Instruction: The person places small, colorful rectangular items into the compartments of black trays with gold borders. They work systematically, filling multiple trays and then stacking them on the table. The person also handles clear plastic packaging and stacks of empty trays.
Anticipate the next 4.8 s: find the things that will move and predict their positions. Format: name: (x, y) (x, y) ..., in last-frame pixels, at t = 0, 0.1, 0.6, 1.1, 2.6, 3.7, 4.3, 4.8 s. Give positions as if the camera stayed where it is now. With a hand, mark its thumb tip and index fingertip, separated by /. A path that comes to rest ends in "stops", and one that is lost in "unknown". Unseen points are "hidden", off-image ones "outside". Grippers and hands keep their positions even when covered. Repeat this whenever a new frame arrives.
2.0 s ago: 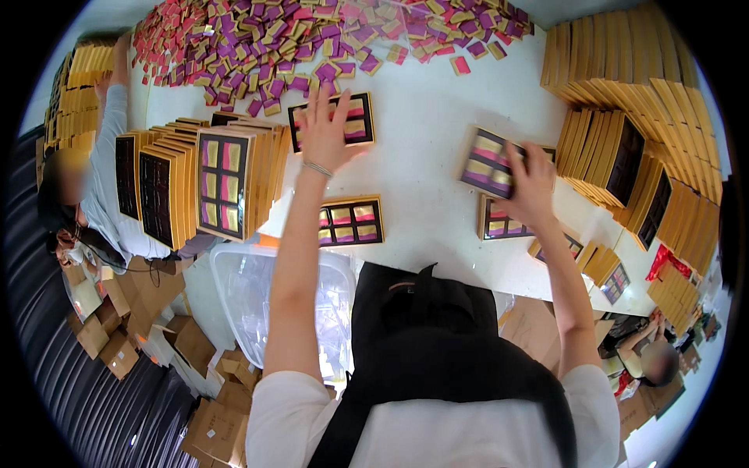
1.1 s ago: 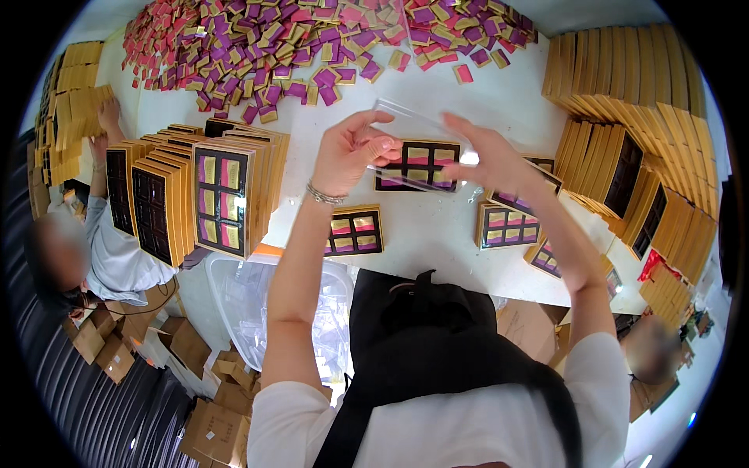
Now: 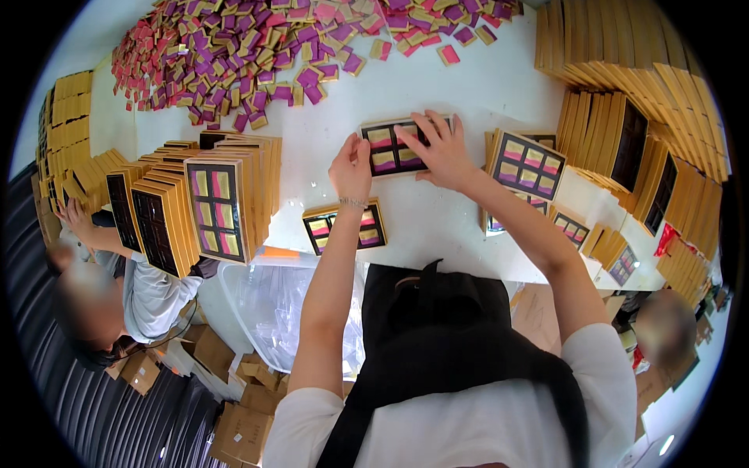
filled gold-edged tray: (406, 145) (404, 150) (472, 162) (534, 173) (525, 174) hidden hidden hidden
filled gold-edged tray: (344, 227) (344, 227) (344, 227) (344, 227) (350, 232) (520, 164) (500, 223) (483, 215)
clear plastic lid: (406, 145) (404, 150) (468, 160) (531, 171) (525, 174) hidden hidden hidden
clear plastic lid: hidden hidden hidden (337, 6) (362, 224) (507, 152) (479, 211) (465, 205)
small stack of filled trays: (514, 215) (514, 215) (514, 215) (514, 215) (514, 215) (514, 215) (493, 212) (485, 204)
left hand: (365, 144)/(353, 135) (363, 145)/(353, 138) (419, 147)/(409, 128) (358, 38)/(320, 38) (323, 238)/(315, 227) (501, 146)/(491, 130) (470, 227)/(469, 211) (450, 166)/(474, 170)
right hand: (421, 176)/(398, 130) (420, 180)/(399, 129) (486, 192)/(480, 131) (494, 203)/(525, 154) (377, 253)/(357, 212) (571, 173)/(548, 162) (541, 233)/(535, 204) (540, 239)/(530, 208)

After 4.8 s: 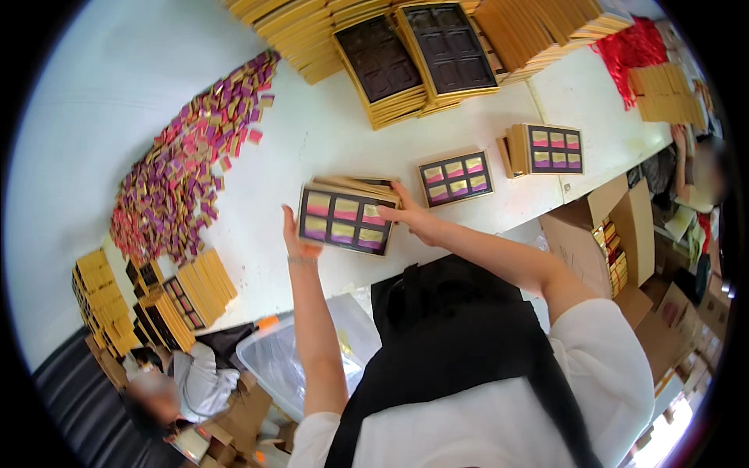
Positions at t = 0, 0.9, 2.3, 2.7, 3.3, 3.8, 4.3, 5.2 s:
filled gold-edged tray: (346, 220) (547, 186) (498, 56) (474, 23) (471, 19) (471, 19) hidden hidden
clear plastic lid: (346, 220) (542, 188) (496, 57) (473, 24) (471, 19) hidden hidden hidden
small stack of filled trays: (349, 209) (541, 191) (493, 60) (471, 31) (469, 29) hidden hidden hidden
short stack of filled trays: (548, 150) (548, 150) (548, 150) (548, 150) (543, 158) (578, 67) outside (537, 38)
left hand: (285, 206)/(315, 193) (496, 137)/(526, 142) (461, 32)/(484, 34) (481, 13)/(474, 13) (523, 140)/(498, 139) (579, 32)/(562, 22) outside outside
right hand: (378, 207)/(391, 184) (598, 190)/(553, 171) (565, 62)/(532, 70) (534, 59)/(491, 51) (571, 135)/(552, 142) (626, 94)/(592, 74) (630, 28)/(626, 31) (617, 33)/(606, 17)

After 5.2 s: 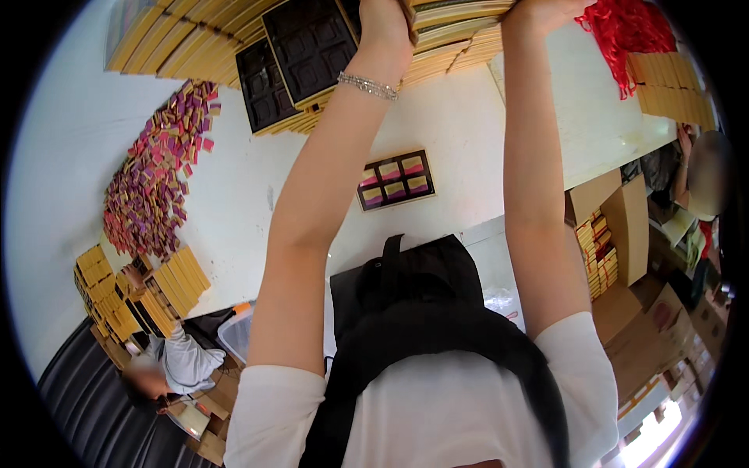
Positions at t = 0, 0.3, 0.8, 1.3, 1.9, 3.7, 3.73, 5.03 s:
filled gold-edged tray: (394, 180) (394, 180) (356, 206) (167, 324) (197, 279) (241, 237) (241, 237) hidden
tall stack of filled trays: (178, 282) (178, 282) (178, 282) (172, 263) (205, 230) (222, 199) (222, 199) (240, 120)
stack of empty black trays: (268, 90) (268, 90) (268, 90) (268, 90) (268, 90) (353, 193) (358, 196) (417, 175)
stack of empty black trays: (314, 47) (314, 47) (314, 47) (314, 47) (314, 47) (441, 164) (450, 167) (455, 179)
empty black and gold tray: hidden hidden hidden hidden hidden (327, 204) (333, 210) (381, 211)
left hand: outside (332, 169)/(325, 155) (347, 211)/(327, 197) (205, 321)/(203, 317) (191, 278)/(196, 262) (388, 225)/(384, 210) (388, 225)/(386, 210) (234, 141)/(254, 131)
right hand: outside (445, 127)/(470, 105) (386, 197)/(395, 184) (160, 305)/(168, 296) (165, 278)/(171, 259) (468, 200)/(471, 185) (478, 198)/(479, 184) (483, 198)/(490, 172)

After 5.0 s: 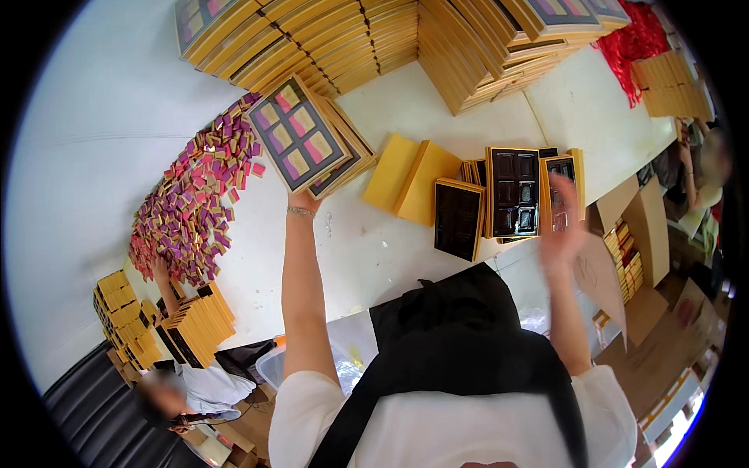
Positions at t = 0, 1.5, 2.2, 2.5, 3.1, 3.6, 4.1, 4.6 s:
tall stack of filled trays: (304, 137) (426, 64) stops
empty black and gold tray: (458, 219) (458, 219) (458, 219) (467, 234) (375, 232) (339, 180) (332, 168) (339, 198)
empty black and gold tray: (391, 172) (391, 172) (391, 172) (380, 210) (272, 289) (214, 275) (268, 309) (268, 314)
empty black and gold tray: (427, 183) (427, 183) (427, 183) (427, 183) (317, 253) (266, 251) stops
left hand: (294, 159)/(313, 151) (374, 108)/(395, 102) (382, 196)/(348, 189) (434, 195)/(404, 164) (333, 241)/(320, 226) (312, 252)/(280, 231) (337, 285)/(326, 274) (337, 303)/(308, 281)
right hand: (545, 212)/(552, 187) (551, 63)/(531, 67) (491, 268)/(496, 253) (466, 254)/(482, 238) (389, 240)/(391, 226) (345, 212)/(351, 197) (365, 176)/(340, 167) (373, 207)/(354, 198)

